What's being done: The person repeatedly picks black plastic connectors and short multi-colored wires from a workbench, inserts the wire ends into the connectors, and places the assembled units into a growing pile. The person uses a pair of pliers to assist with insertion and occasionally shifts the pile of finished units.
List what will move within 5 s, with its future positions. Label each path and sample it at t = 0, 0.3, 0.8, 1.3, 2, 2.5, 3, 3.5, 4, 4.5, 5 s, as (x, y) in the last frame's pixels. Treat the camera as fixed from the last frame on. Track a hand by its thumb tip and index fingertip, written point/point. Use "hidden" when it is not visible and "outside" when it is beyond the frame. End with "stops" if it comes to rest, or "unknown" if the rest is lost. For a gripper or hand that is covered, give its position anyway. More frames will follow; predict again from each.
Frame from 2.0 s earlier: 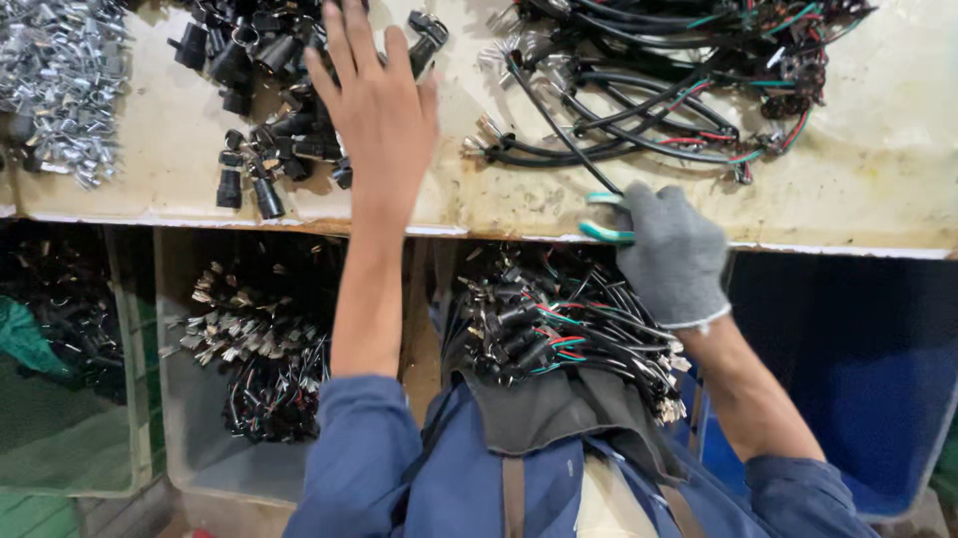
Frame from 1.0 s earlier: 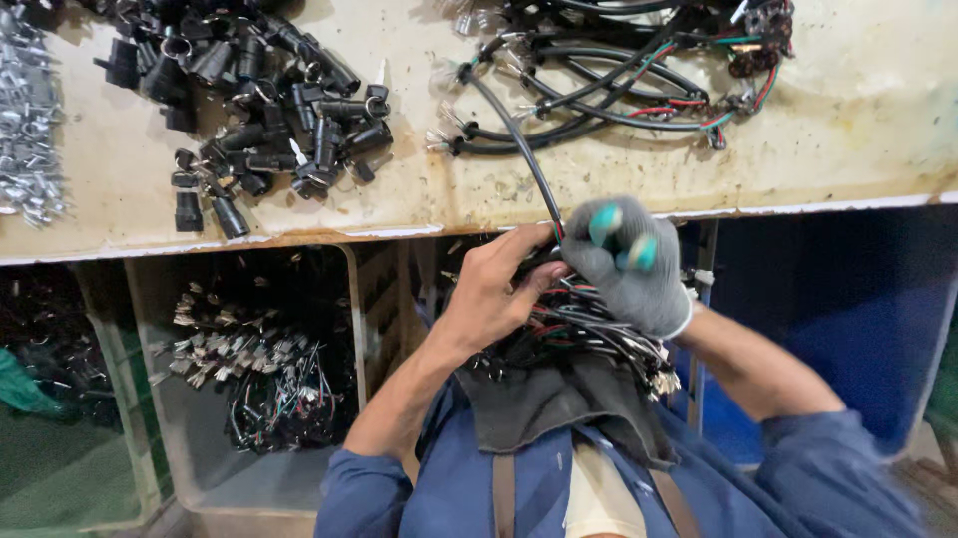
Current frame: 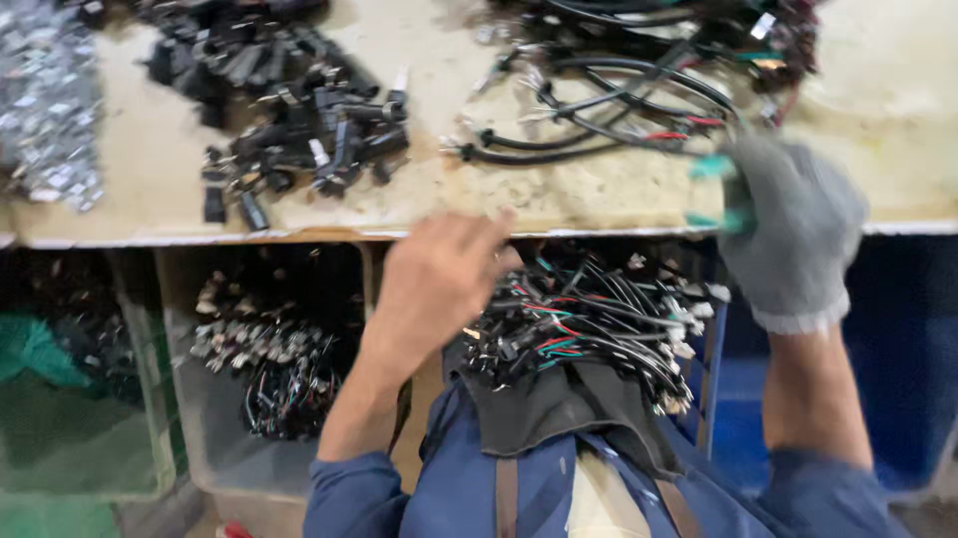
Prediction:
teal-handled pliers: (716, 194) (696, 210) (696, 193) (675, 263) (778, 204) (588, 87) (637, 176) (665, 160) (575, 347) (801, 332) (650, 87)
black plastic connector: (383, 142) (442, 177) (550, 240) (569, 269) (537, 288) (609, 340) hidden hidden hidden hidden hidden
black plastic connector: (344, 145) (344, 145) (344, 145) (344, 145) (344, 145) (344, 145) (344, 145) (505, 218) (541, 279) (553, 309) hidden
black-sleeved wire harness: (614, 134) (608, 159) (605, 148) (531, 175) (519, 189) (571, 205) hidden hidden hidden hidden hidden
black-sleeved wire harness: (546, 157) (546, 157) (546, 157) (546, 157) (546, 157) (549, 164) (551, 169) (553, 127) (530, 185) (541, 199) hidden
black-sleeved wire harness: hidden hidden hidden (602, 127) (602, 127) (602, 127) (602, 127) (602, 127) (602, 127) (602, 127) (581, 135)
left hand: (506, 268)/(500, 224) (404, 146)/(393, 117) (544, 255)/(559, 223) (591, 279)/(589, 239) (564, 302)/(569, 265) (611, 352)/(626, 278) (470, 268)/(471, 251) (487, 182)/(515, 182) (562, 289)/(570, 261) (581, 326)/(584, 282) (526, 316)/(528, 265)
right hand: (723, 166)/(713, 146) (697, 199)/(702, 166) (692, 191)/(702, 146) (618, 244)/(624, 240) (673, 212)/(674, 212) (564, 104)/(577, 60) (657, 185)/(661, 162) (643, 160)/(657, 141) (575, 317)/(562, 293) (682, 293)/(673, 297) (702, 80)/(686, 68)

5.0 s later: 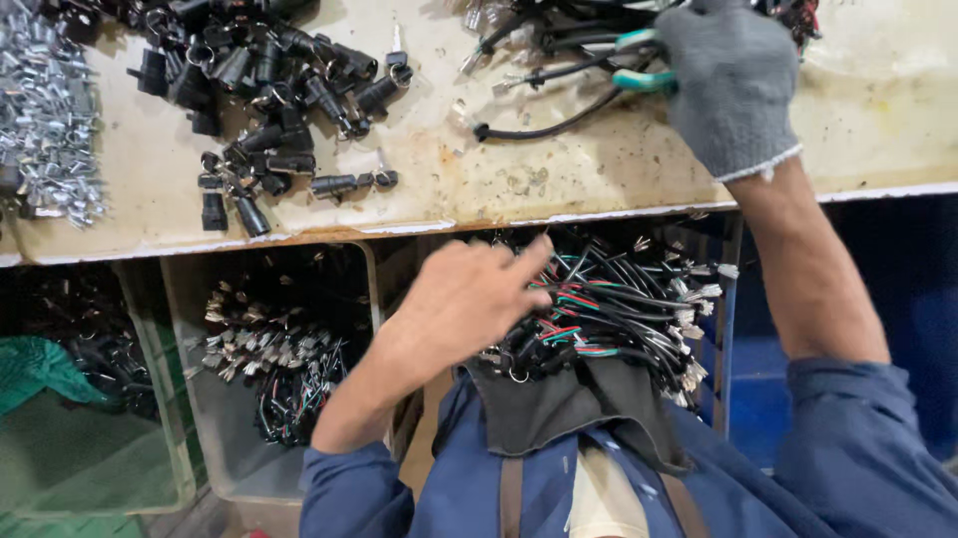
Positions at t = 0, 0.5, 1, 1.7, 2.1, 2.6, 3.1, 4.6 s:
teal-handled pliers: (644, 63) (625, 196) (691, 205) (821, 260) (763, 167) (623, 178) (722, 124) (643, 40)
black plastic connector: (376, 94) (396, 107) (561, 241) (556, 281) (561, 271) hidden hidden hidden
black plastic connector: (332, 184) (332, 184) (332, 184) (332, 184) (332, 184) (339, 186) (490, 231) hidden
black-sleeved wire harness: (576, 118) (537, 172) (589, 123) (502, 196) (494, 168) hidden hidden hidden
black-sleeved wire harness: hidden hidden hidden hidden hidden (597, 113) (603, 111) (624, 343)
left hand: (531, 306)/(530, 254) (427, 120)/(398, 103) (570, 264)/(586, 223) (574, 293)/(576, 247) (574, 294)/(580, 193) (355, 203)/(328, 171) (534, 259)/(500, 207) (547, 312)/(619, 268)
right hand: (697, 51)/(680, 40) (645, 191)/(651, 181) (628, 210)/(646, 189) (678, 246)/(678, 230) (629, 185)/(635, 163) (662, 178)/(656, 162) (656, 155)/(667, 127) (637, 64)/(639, 35)

